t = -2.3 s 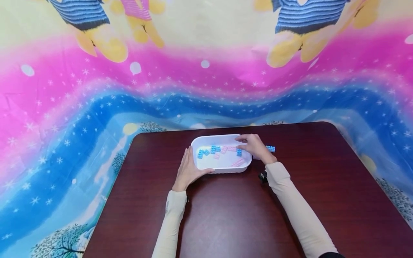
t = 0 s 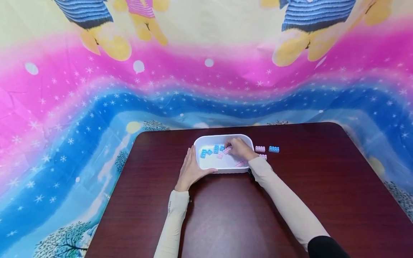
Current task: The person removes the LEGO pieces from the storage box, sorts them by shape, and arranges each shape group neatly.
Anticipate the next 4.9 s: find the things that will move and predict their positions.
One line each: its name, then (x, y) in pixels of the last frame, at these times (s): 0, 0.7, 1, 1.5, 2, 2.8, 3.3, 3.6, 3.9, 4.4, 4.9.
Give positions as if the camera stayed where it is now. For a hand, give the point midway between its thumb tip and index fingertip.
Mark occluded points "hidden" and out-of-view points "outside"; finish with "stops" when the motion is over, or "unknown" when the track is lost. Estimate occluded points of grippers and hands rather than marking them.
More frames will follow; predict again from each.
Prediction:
long pink LEGO brick: (227, 150) (226, 151) (229, 147) (236, 145) (246, 145) (265, 148) (275, 154) (277, 156) stops
right hand: (229, 151) (227, 151) (229, 149) (236, 145) (246, 145) (268, 148) (278, 154) (279, 156) (278, 157) (278, 158) (279, 153)

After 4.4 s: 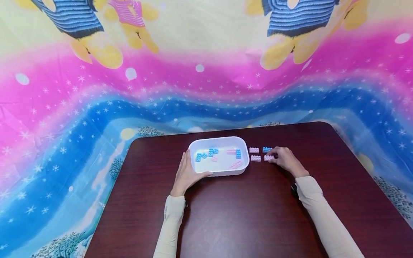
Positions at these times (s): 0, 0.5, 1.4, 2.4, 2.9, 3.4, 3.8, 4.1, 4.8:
right hand: (271, 158) (271, 153) (254, 144) (236, 146) (232, 147) (230, 149) stops

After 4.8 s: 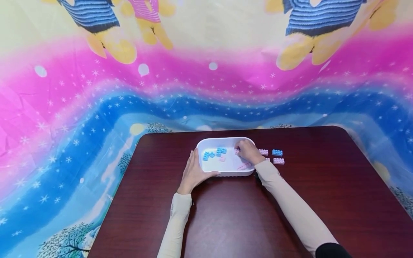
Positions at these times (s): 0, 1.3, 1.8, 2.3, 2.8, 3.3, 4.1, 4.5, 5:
long pink LEGO brick: (237, 151) (243, 148) (250, 146) (261, 148) (274, 153) (279, 161) (280, 169) stops
right hand: (239, 152) (244, 146) (251, 144) (262, 146) (276, 152) (279, 161) (280, 168) stops

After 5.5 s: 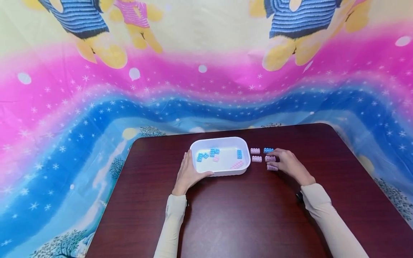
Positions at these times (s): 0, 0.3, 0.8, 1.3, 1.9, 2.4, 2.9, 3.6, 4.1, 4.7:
small square pink LEGO brick: (216, 159) (216, 159) (216, 159) (216, 159) (216, 159) (216, 159) (216, 159) (215, 158) (216, 157) (221, 152)
right hand: (271, 159) (267, 156) (255, 148) (241, 148) (224, 148) (214, 150) (214, 157) (217, 159) (217, 158) (223, 153)

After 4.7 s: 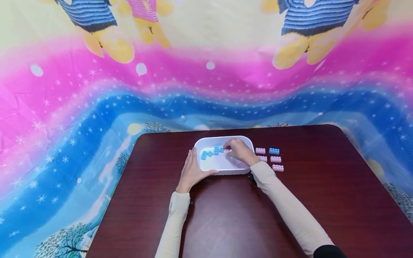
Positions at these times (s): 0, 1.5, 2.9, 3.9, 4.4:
small square pink LEGO brick: (226, 151) (290, 148) (305, 152) stops
right hand: (228, 152) (291, 147) (307, 153) (284, 139) (265, 137)

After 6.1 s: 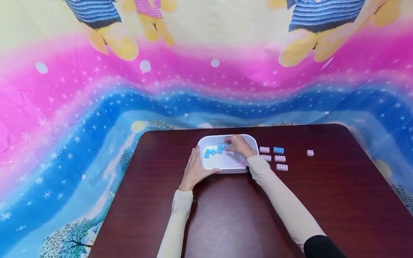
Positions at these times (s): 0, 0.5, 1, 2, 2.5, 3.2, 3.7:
small square blue LEGO brick: (225, 148) (225, 148) (225, 148) (236, 142) (253, 140) (279, 143) (300, 153)
right hand: (227, 146) (227, 149) (228, 149) (238, 142) (256, 140) (283, 142) (305, 153)

